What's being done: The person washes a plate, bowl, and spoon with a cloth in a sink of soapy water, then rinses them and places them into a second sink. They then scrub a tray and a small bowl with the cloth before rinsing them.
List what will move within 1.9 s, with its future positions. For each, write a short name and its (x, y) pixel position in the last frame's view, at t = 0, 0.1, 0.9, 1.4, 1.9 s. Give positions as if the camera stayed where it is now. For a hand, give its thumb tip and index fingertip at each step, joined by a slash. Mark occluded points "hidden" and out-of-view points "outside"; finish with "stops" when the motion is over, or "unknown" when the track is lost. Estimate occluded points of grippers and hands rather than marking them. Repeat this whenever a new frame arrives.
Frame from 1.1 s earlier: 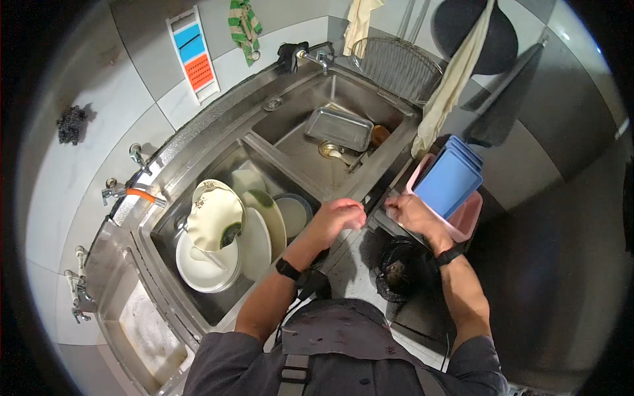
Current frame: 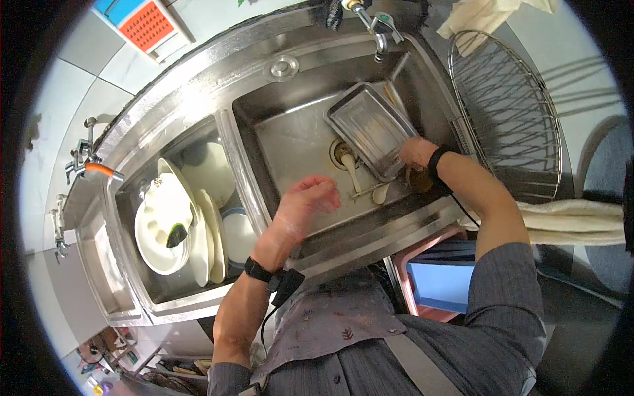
rectangular metal tray: (371, 131) (371, 131) (370, 132) (302, 144) (293, 142)
small amber bowl: (420, 178) (419, 176) (324, 161) (293, 164) (301, 170)
left hand: (328, 182)/(333, 183) (335, 181)/(339, 184) (320, 175)/(315, 160) (291, 176)/(290, 162) (300, 184)/(296, 171)
right hand: (413, 161)/(414, 161) (410, 159)/(410, 158) (399, 124)/(401, 121) (340, 151)/(346, 153) (353, 164)/(361, 162)

